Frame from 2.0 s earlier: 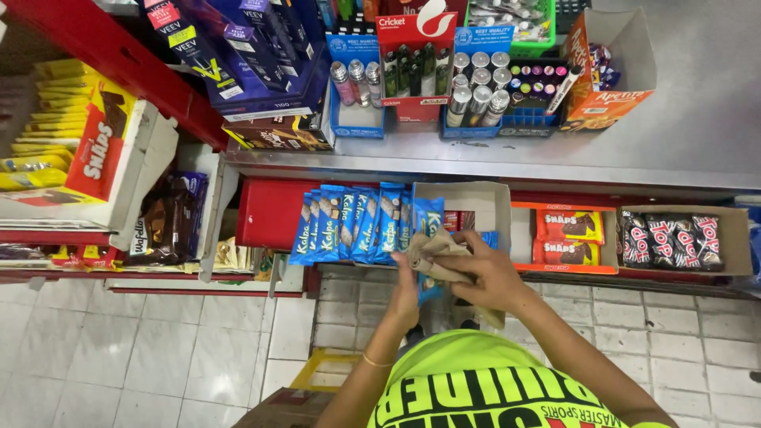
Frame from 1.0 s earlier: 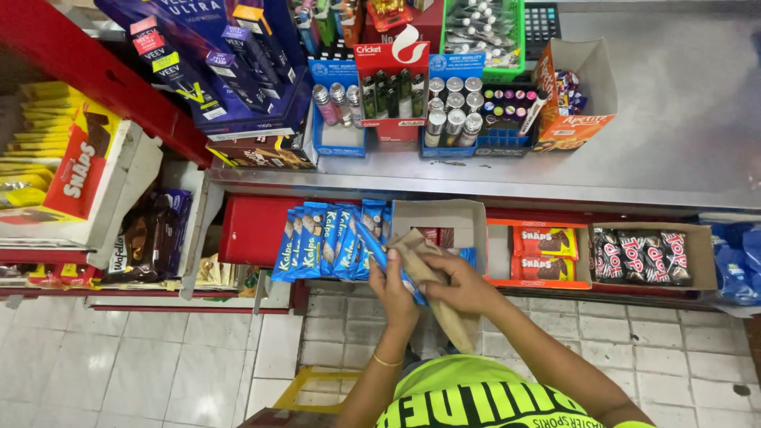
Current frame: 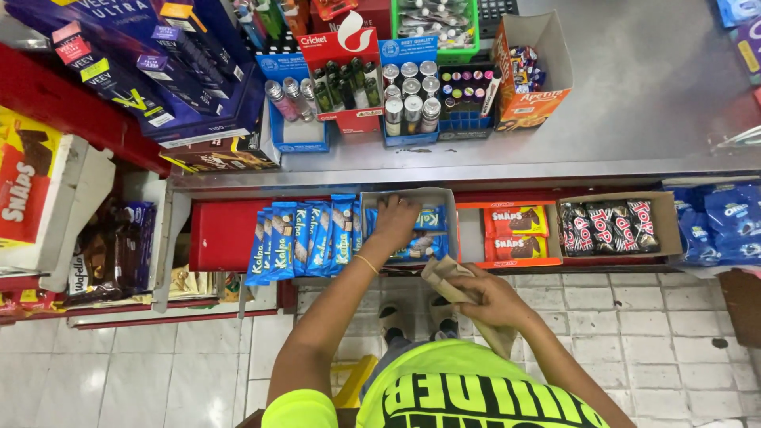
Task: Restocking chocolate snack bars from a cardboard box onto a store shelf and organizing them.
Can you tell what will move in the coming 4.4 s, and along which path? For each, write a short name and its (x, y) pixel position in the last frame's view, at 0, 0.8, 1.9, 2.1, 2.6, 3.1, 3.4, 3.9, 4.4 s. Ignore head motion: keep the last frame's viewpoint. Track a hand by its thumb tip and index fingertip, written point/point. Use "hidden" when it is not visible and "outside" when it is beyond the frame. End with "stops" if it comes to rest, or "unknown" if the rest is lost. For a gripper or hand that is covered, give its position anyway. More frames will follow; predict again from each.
beige cleaning cloth: (459, 292) (449, 288) (443, 285) (449, 276) (371, 282) (386, 246) (384, 255) (418, 255) (391, 291)
blue Kalpa snack bar: hidden (339, 235) (319, 237) (317, 268) (359, 282) (353, 279) (369, 290) (371, 270) (323, 252)
left hand: (414, 236)/(415, 210) (414, 240)/(420, 217) (329, 257)/(315, 248) (297, 264)/(321, 262) (328, 280)/(365, 283) (369, 309)/(351, 281) (380, 306)/(376, 284) (366, 281)/(358, 250) (301, 239)/(328, 235)
right hand: (461, 311)/(446, 286) (449, 306)/(438, 281) (447, 305)/(431, 281) (451, 293)/(438, 268) (379, 306)/(363, 285) (382, 263)/(378, 238) (383, 273)/(376, 251) (409, 265)/(408, 238) (406, 317)/(388, 298)

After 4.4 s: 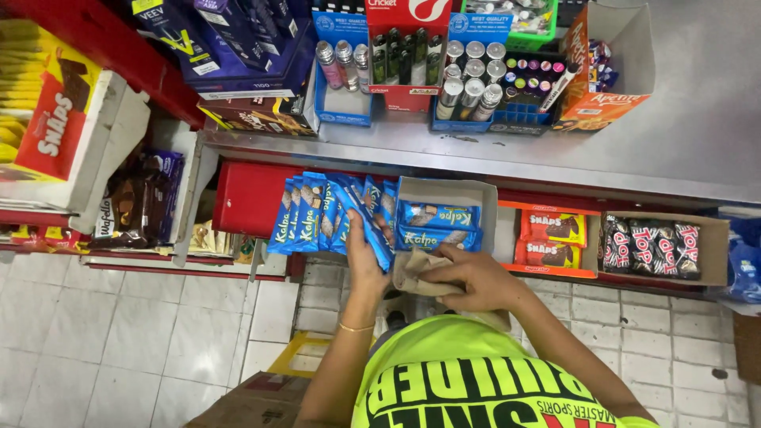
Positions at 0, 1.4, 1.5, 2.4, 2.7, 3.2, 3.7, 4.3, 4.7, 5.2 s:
beige cleaning cloth: (428, 275) (472, 270) (473, 268) (470, 264) (470, 265) (469, 266) (466, 266) stops
blue Kalpa snack bar: (364, 224) (463, 215) (464, 212) (468, 187) (469, 189) (463, 190) (462, 190) (461, 193) (454, 193) (437, 199)
left hand: (346, 207)/(372, 207) (429, 227)/(453, 204) (429, 222)/(452, 201) (447, 195)/(448, 193) (448, 196)/(451, 191) (440, 214)/(447, 190) (447, 220)/(449, 194) (447, 238)/(456, 204) (448, 238)/(462, 210) (372, 194)/(366, 186)
right hand: (440, 302)/(425, 281) (476, 299)/(464, 272) (474, 297)/(465, 270) (473, 295)/(464, 269) (473, 296)/(463, 269) stops

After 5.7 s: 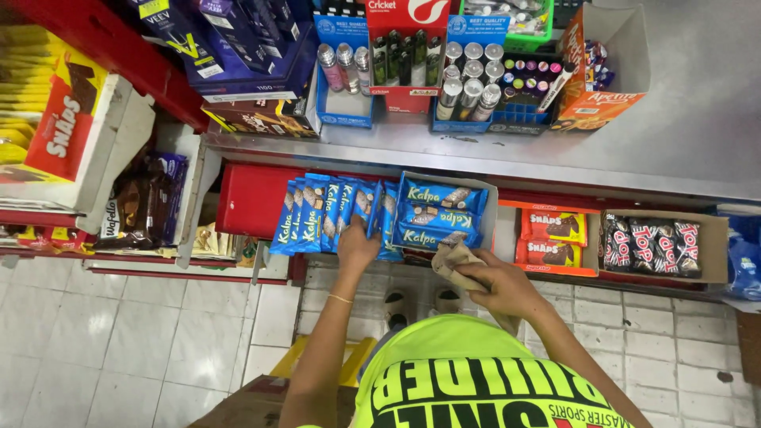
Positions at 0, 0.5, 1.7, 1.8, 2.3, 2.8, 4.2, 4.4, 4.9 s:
beige cleaning cloth: (463, 270) (480, 269) (478, 212) (471, 230) (475, 231) (501, 246) (532, 269) (532, 271) (509, 276)
blue Kalpa snack bar: (367, 212) (373, 230) (429, 242) (423, 239) (439, 249) (454, 268) (458, 213) (469, 200) (469, 193)
left hand: (377, 236)/(364, 229) (343, 230)/(376, 225) (404, 255)/(415, 243) (399, 249)/(408, 236) (444, 276)/(431, 245) (420, 268)/(419, 271) (434, 218)/(440, 197) (439, 210)/(450, 189) (440, 196)/(441, 196)
right hand: (472, 298)/(457, 272) (479, 289)/(469, 259) (469, 223)/(474, 199) (459, 249)/(465, 225) (466, 252)/(468, 224) (493, 253)/(488, 227) (522, 282)/(515, 252) (518, 285)/(512, 254) (500, 289)/(491, 259)

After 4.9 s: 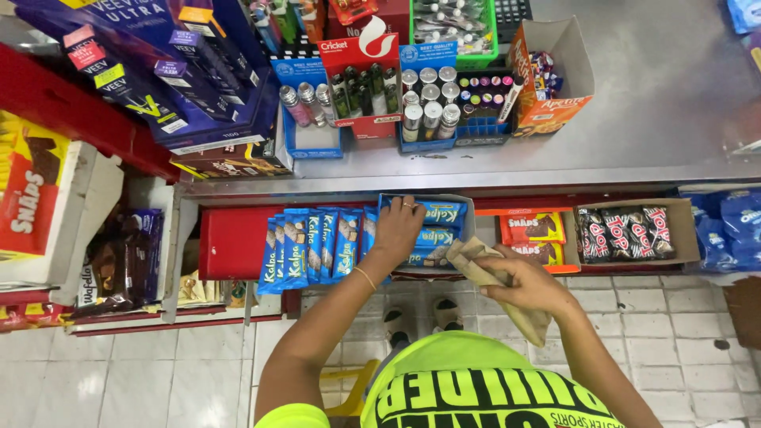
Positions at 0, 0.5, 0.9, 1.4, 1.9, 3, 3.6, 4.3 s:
beige cleaning cloth: (493, 282) (481, 259) (458, 246) (464, 234) (444, 280) (463, 213) (430, 268) (456, 249)
blue Kalpa snack bar: (433, 214) (392, 226) (363, 261) stops
blue Kalpa snack bar: hidden hidden (296, 239) (310, 231) (371, 252) (404, 266) (405, 289) (408, 270)
left hand: (415, 211)/(416, 212) (404, 226)/(411, 208) (301, 251)/(279, 243) (318, 252)/(307, 249) (336, 258)/(380, 256) (405, 281)/(403, 262) (399, 287)/(396, 261) (389, 306)/(365, 252)
right hand: (486, 296)/(473, 267) (473, 246)/(467, 226) (446, 229)/(438, 213) (459, 220)/(453, 203) (437, 291)/(430, 261) (450, 217)/(453, 192) (429, 289)/(420, 266) (447, 267)/(443, 237)

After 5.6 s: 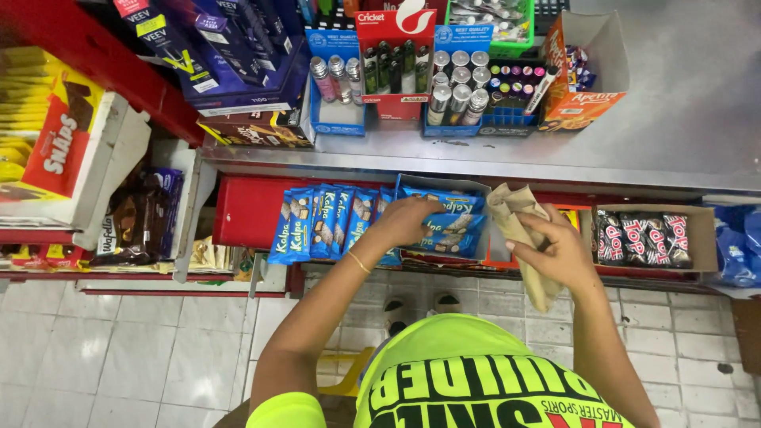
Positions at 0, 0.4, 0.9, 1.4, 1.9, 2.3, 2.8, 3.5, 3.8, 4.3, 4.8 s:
beige cleaning cloth: (521, 238) (528, 252) (492, 264) (476, 269) (475, 265) (472, 256) (487, 266) (479, 261) (487, 266) stops
left hand: (429, 233)/(440, 211) (436, 220)/(447, 211) (437, 217)/(448, 206) (426, 204)/(432, 200) (436, 204)/(430, 198) (433, 209)/(436, 201) (431, 235)/(440, 212) (427, 235)/(439, 199) (431, 234)/(432, 202) (343, 211)/(337, 200) (321, 237)/(300, 230)
right hand: (509, 250)/(512, 220) (512, 263)/(514, 233) (478, 273)/(472, 245) (468, 279)/(453, 253) (462, 274)/(449, 244) (458, 264)/(449, 240) (469, 270)/(459, 243) (463, 267)/(453, 241) (474, 269)/(468, 245) stops

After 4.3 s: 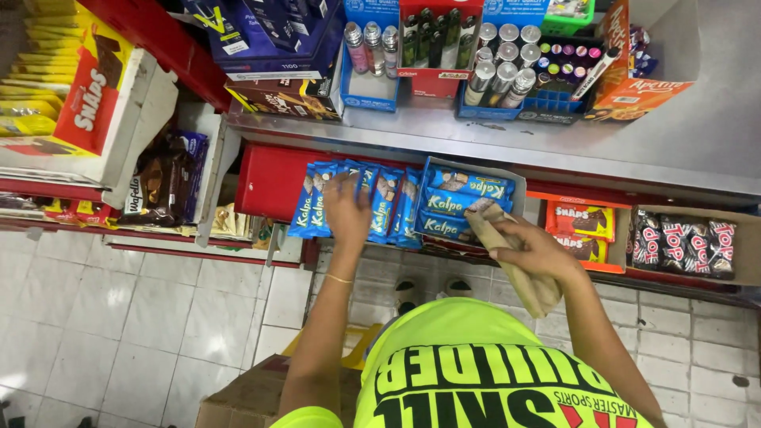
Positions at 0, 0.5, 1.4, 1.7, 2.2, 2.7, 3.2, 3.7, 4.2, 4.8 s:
beige cleaning cloth: (511, 258) (510, 254) (464, 249) (441, 222) (490, 172) (454, 240) (480, 259) (456, 251) (478, 217) (492, 194)
blue Kalpa snack bar: (320, 200) (326, 196) (416, 205) (430, 222) (445, 227) (408, 196) (416, 199) (439, 211) (441, 247) (438, 243)
left hand: (366, 189)/(360, 177) (339, 213)/(318, 204) (373, 204)/(408, 188) (388, 218)/(429, 210) (430, 229)/(437, 215) (393, 212)/(395, 197) (416, 208)/(391, 175) (407, 216)/(431, 199) (442, 245)/(450, 246) (431, 256)/(448, 260)
right hand: (493, 256)/(487, 231) (492, 259)/(487, 233) (451, 266)/(452, 240) (433, 242)/(433, 217) (473, 169)/(482, 153) (446, 264)/(442, 238) (480, 287)/(472, 260) (447, 277)/(447, 251) (463, 230)/(471, 211) (475, 196)/(487, 179)

